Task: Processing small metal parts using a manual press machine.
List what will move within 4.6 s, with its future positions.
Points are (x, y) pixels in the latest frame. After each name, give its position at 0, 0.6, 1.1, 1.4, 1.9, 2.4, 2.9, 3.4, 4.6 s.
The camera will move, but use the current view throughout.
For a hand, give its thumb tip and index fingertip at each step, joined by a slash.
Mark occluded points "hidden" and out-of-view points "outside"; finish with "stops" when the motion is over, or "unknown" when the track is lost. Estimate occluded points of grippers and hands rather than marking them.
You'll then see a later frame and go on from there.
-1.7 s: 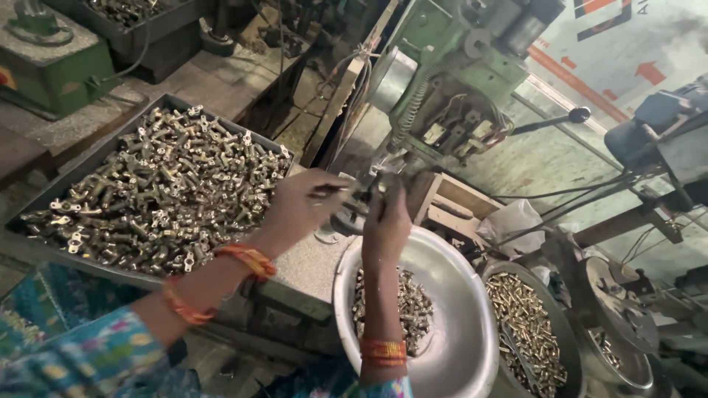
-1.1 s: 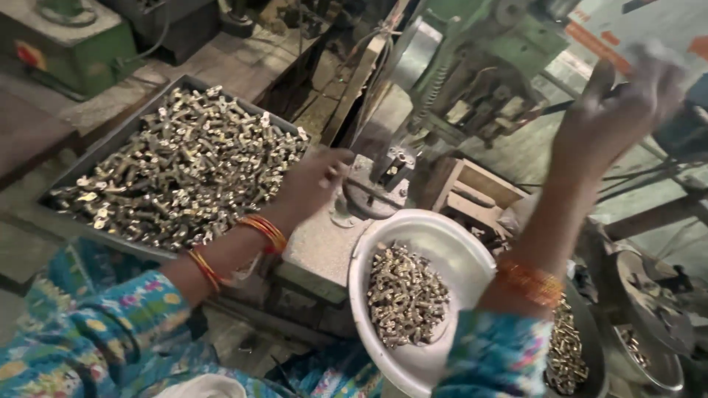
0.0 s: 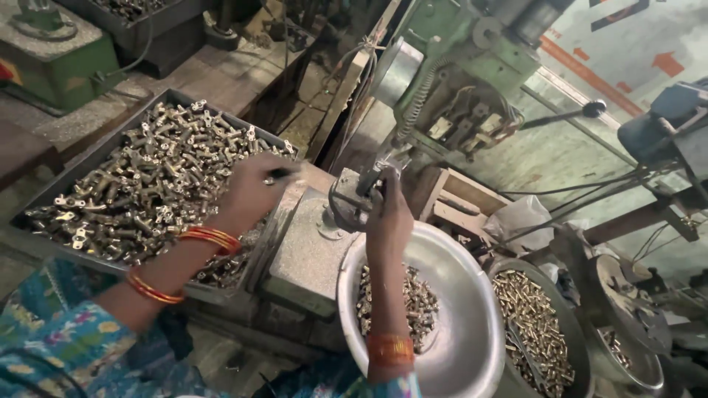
black press lever with ball knob: (559, 117) (559, 117) (497, 166) (461, 170) (554, 110) (554, 110) (554, 110) (488, 162) (558, 115)
small brass part: (282, 177) (386, 171) (378, 173) (378, 173) (382, 173) hidden hidden hidden hidden
small brass part: hidden hidden hidden hidden (259, 192) (357, 193) (380, 171) (380, 171) hidden
left hand: (296, 180)/(299, 167) (374, 204)/(384, 190) (221, 208)/(220, 197) (228, 212)/(222, 208) (269, 200)/(264, 196) (347, 205)/(359, 187) (223, 162)/(225, 153) (218, 227)/(226, 222) (352, 200)/(373, 191)
right hand: (383, 187)/(397, 165) (499, 194)/(511, 185) (503, 180)/(499, 194) (448, 178)/(459, 175) (380, 186)/(391, 163) (360, 205)/(365, 197) (443, 165)/(465, 151) (493, 175)/(489, 187) (410, 236)/(437, 218)

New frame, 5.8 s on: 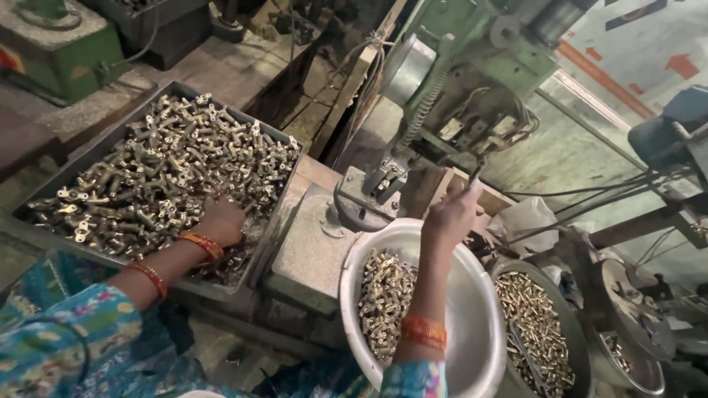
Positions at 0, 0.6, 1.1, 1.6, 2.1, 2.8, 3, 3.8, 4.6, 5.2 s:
black press lever with ball knob: (475, 177) (576, 114) (576, 114) (549, 131) (479, 166) (578, 119) (578, 119) (578, 119) (549, 133) (478, 176)
small brass part: hidden (282, 182) (395, 168) (390, 171) (390, 171) hidden hidden hidden hidden hidden
small brass part: hidden hidden hidden hidden hidden (243, 204) (289, 212) (364, 200) (389, 175) (389, 175)
small brass part: hidden hidden hidden hidden hidden hidden hidden hidden (235, 215) (236, 192)
left hand: (236, 231)/(234, 224) (276, 185)/(285, 173) (389, 188)/(390, 177) (230, 205)/(246, 189) (207, 231)/(226, 213) (235, 211)/(244, 197) (283, 221)/(283, 206) (289, 228)/(292, 230) (229, 217)/(235, 211) (230, 199)/(230, 188)
right hand: (460, 184)/(470, 182) (392, 180)/(407, 160) (419, 231)/(438, 213) (586, 114)/(576, 133) (464, 169)/(486, 161) (422, 224)/(445, 205) (330, 237)/(341, 211) (356, 209)/(367, 203) (592, 90)/(585, 92) (457, 184)/(469, 183)

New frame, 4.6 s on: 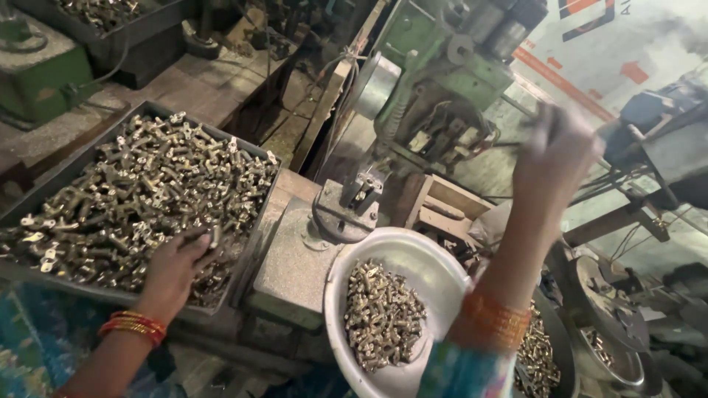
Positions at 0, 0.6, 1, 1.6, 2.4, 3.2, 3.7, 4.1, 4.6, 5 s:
black press lever with ball knob: (514, 144) (452, 185) (543, 131) (534, 133) (466, 186) (547, 127) (491, 169) (454, 179) (541, 126) (541, 126)
small brass part: (365, 186) (365, 186) (382, 191) hidden hidden hidden hidden hidden hidden hidden
small brass part: (211, 235) (211, 212) (347, 208) (373, 186) (373, 186) hidden hidden hidden hidden hidden
small brass part: hidden hidden hidden hidden hidden hidden hidden hidden (288, 196) (375, 182)
left hand: (205, 238)/(212, 231) (205, 220)/(205, 208) (352, 214)/(358, 195) (270, 195)/(272, 185) (193, 230)/(193, 221) (362, 206)/(373, 189) (200, 223)/(210, 211) (205, 238)/(220, 228) (306, 200)/(306, 186) (372, 201)/(376, 185)
right hand: (550, 102)/(544, 103) (434, 194)/(446, 192) (376, 202)/(394, 184) (574, 111)/(567, 94) (422, 215)/(445, 205) (432, 231)/(450, 215) (507, 172)/(501, 186) (437, 185)/(452, 180) (369, 197)/(377, 181) (398, 220)/(404, 203)

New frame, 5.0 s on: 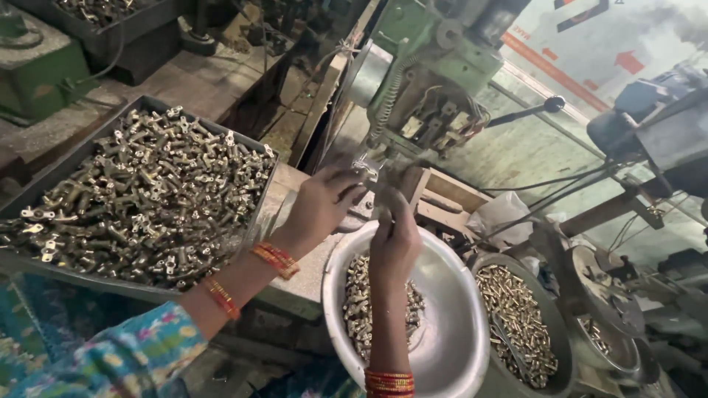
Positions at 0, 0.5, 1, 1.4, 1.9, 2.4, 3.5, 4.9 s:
black press lever with ball knob: (522, 114) (522, 114) (506, 125) (444, 177) (516, 106) (516, 106) (510, 102) (526, 113)
small brass part: hidden hidden hidden hidden (238, 205) (359, 175) (356, 178) hidden
left hand: (361, 192)/(364, 176) (361, 191)/(360, 180) (236, 186)/(244, 177) (207, 234)/(206, 235) (250, 216)/(239, 206) (356, 193)/(359, 180) (180, 222)/(180, 209) (265, 219)/(274, 211)
right hand: (387, 210)/(393, 193) (414, 212)/(433, 195) (537, 91)/(534, 89) (432, 189)/(436, 191) (367, 191)/(380, 170) (393, 229)/(412, 210) (538, 57)/(526, 57) (401, 219)/(430, 200)

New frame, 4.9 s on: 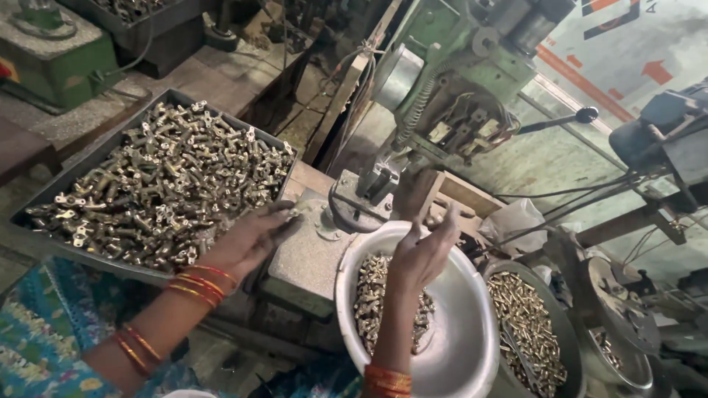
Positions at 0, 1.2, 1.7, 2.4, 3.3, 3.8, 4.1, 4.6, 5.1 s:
black press lever with ball knob: (555, 123) (515, 157) (463, 176) (556, 119) (556, 119) (470, 185) (464, 176) (557, 124) (557, 124)
small brass part: (290, 213) (377, 180) (377, 180) hidden hidden hidden hidden hidden hidden
small brass part: hidden hidden (211, 206) (284, 213) (379, 181) (379, 181) (379, 181) (393, 184) hidden
small brass part: hidden hidden hidden hidden hidden hidden hidden (264, 194) (384, 174)
left hand: (284, 216)/(292, 208) (212, 224)/(211, 219) (216, 207)/(220, 199) (295, 219)/(291, 191) (173, 180)/(170, 165) (203, 223)/(198, 215) (198, 222)/(196, 218) (274, 200)/(274, 187) (369, 198)/(381, 183)
right hand: (420, 223)/(451, 205) (539, 152)/(536, 167) (449, 182)/(465, 174) (401, 235)/(419, 216) (579, 130)/(609, 134) (460, 205)/(458, 198) (449, 184)/(456, 185) (394, 200)/(405, 180) (456, 215)/(471, 208)

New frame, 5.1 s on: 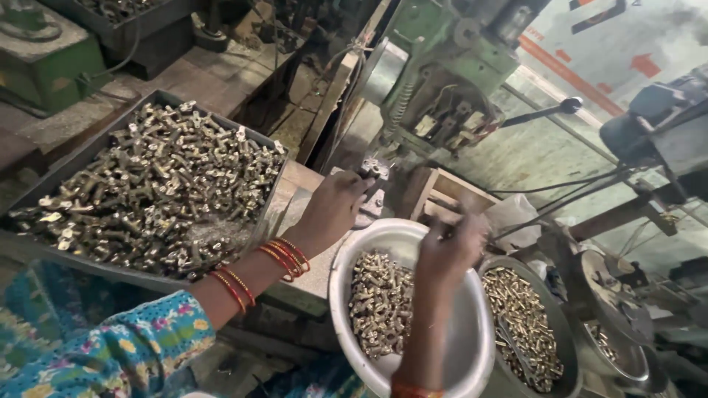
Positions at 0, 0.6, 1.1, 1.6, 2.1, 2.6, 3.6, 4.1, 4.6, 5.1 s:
black press lever with ball knob: (539, 114) (472, 175) (453, 184) (532, 119) (532, 119) (524, 116) (466, 190) (543, 115) (543, 115) (523, 116)
small brass part: (373, 171) (370, 175) (370, 175) (406, 208) hidden hidden hidden hidden hidden hidden
small brass part: hidden hidden hidden hidden hidden hidden hidden (272, 187) (289, 186) (375, 170)
left hand: (359, 196)/(370, 181) (207, 211)/(208, 200) (211, 214)/(211, 208) (364, 200)/(378, 187) (364, 210)/(374, 193) (374, 220)/(379, 192) (197, 211)/(199, 209) (284, 189)/(285, 179) (299, 188)/(302, 175) (188, 208)/(187, 201)
right hand: (444, 210)/(460, 204) (473, 185)/(464, 187) (437, 190)/(441, 187) (402, 208)/(418, 193) (577, 69)/(579, 81) (558, 65)/(544, 68) (428, 211)/(441, 195) (393, 214)/(412, 195) (367, 192)/(377, 182) (567, 88)/(554, 85)

